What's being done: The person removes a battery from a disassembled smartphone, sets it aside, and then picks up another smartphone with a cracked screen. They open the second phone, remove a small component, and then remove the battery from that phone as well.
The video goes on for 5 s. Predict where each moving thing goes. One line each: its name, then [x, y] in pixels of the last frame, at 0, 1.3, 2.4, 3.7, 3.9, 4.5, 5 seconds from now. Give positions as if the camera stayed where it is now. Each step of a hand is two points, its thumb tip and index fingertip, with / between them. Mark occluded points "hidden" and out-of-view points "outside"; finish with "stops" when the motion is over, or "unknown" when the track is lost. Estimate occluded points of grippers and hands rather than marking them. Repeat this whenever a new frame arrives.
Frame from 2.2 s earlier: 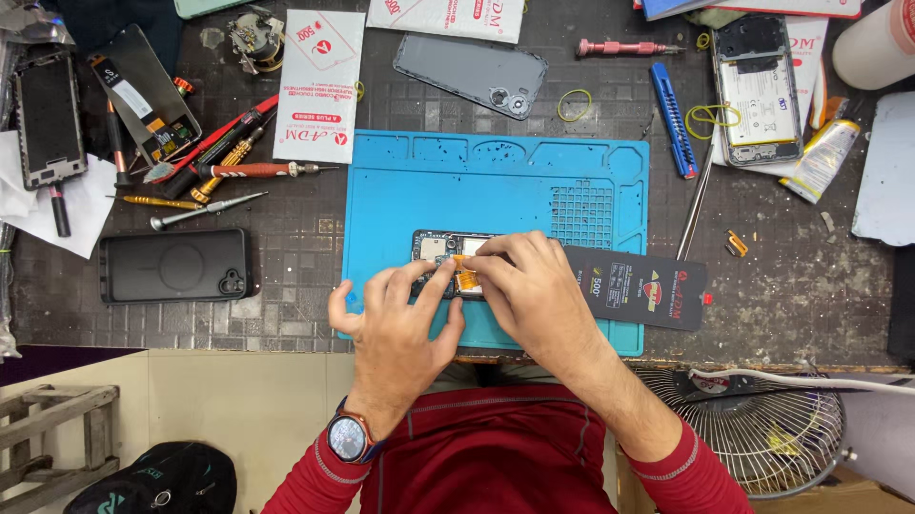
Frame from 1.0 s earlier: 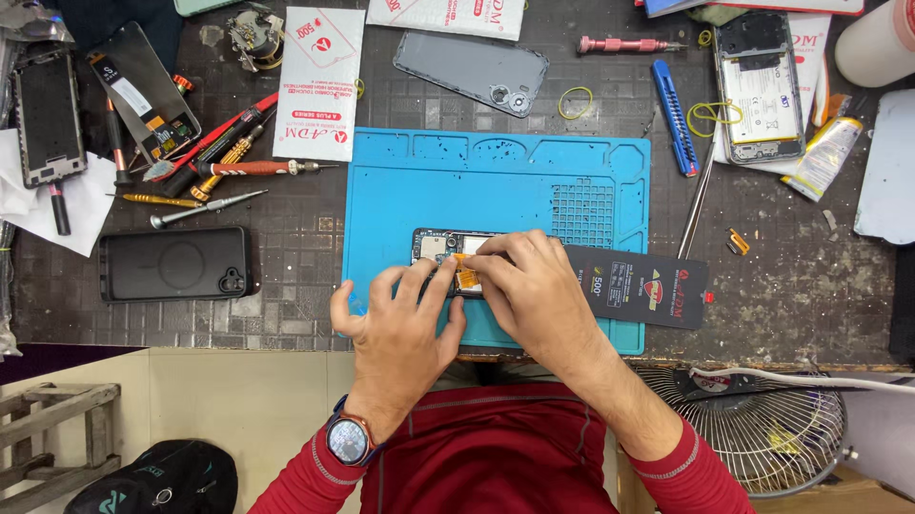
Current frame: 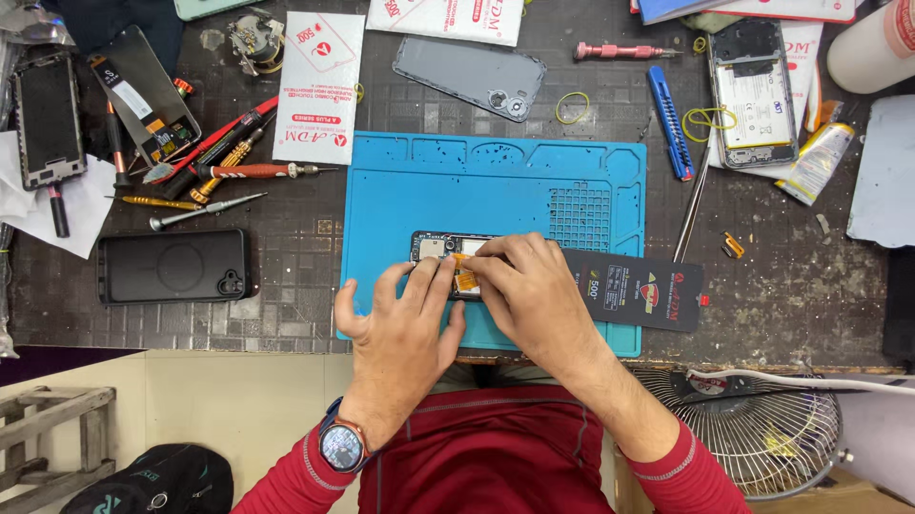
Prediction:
left hand: [457, 303]/[444, 260] [453, 308]/[438, 262] [437, 299]/[445, 257] [438, 298]/[450, 262] [438, 297]/[449, 259] [440, 295]/[447, 259] [445, 293]/[444, 257]

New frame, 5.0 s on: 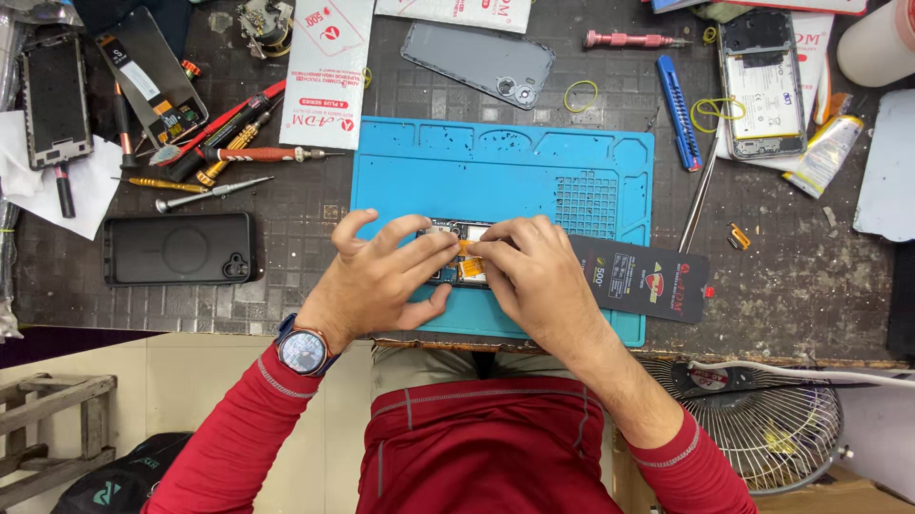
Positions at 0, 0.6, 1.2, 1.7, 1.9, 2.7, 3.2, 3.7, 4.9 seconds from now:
left hand: [450, 283]/[450, 248] [450, 285]/[454, 248] [450, 290]/[453, 229] [450, 295]/[450, 231] [453, 296]/[450, 226] [455, 289]/[449, 228] [453, 286]/[447, 230] [451, 294]/[448, 221] [411, 273]/[438, 208]
right hand: [487, 265]/[476, 248] [488, 265]/[477, 248] [486, 269]/[470, 247] [488, 266]/[461, 241] [490, 262]/[454, 237] [488, 255]/[463, 242] [483, 259]/[459, 248] stops

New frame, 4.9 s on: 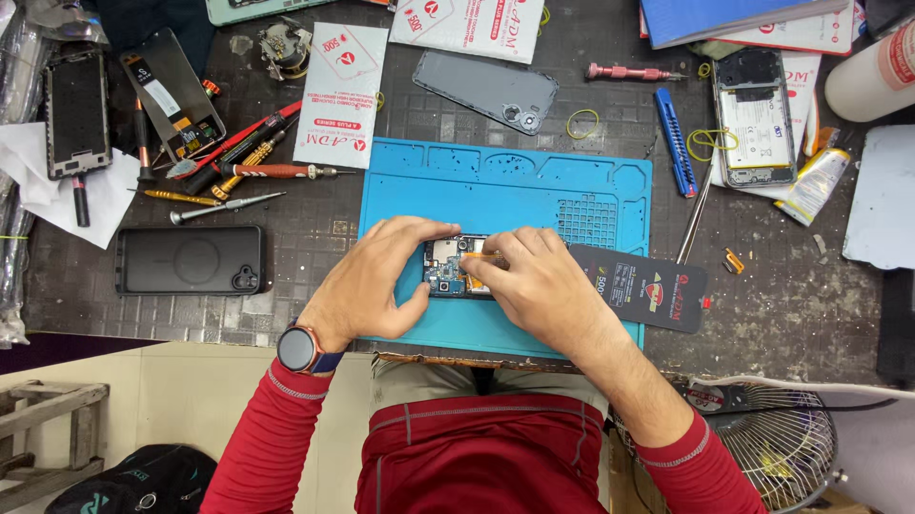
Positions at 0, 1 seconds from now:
left hand: [421, 289]/[450, 228] [438, 298]/[449, 229]

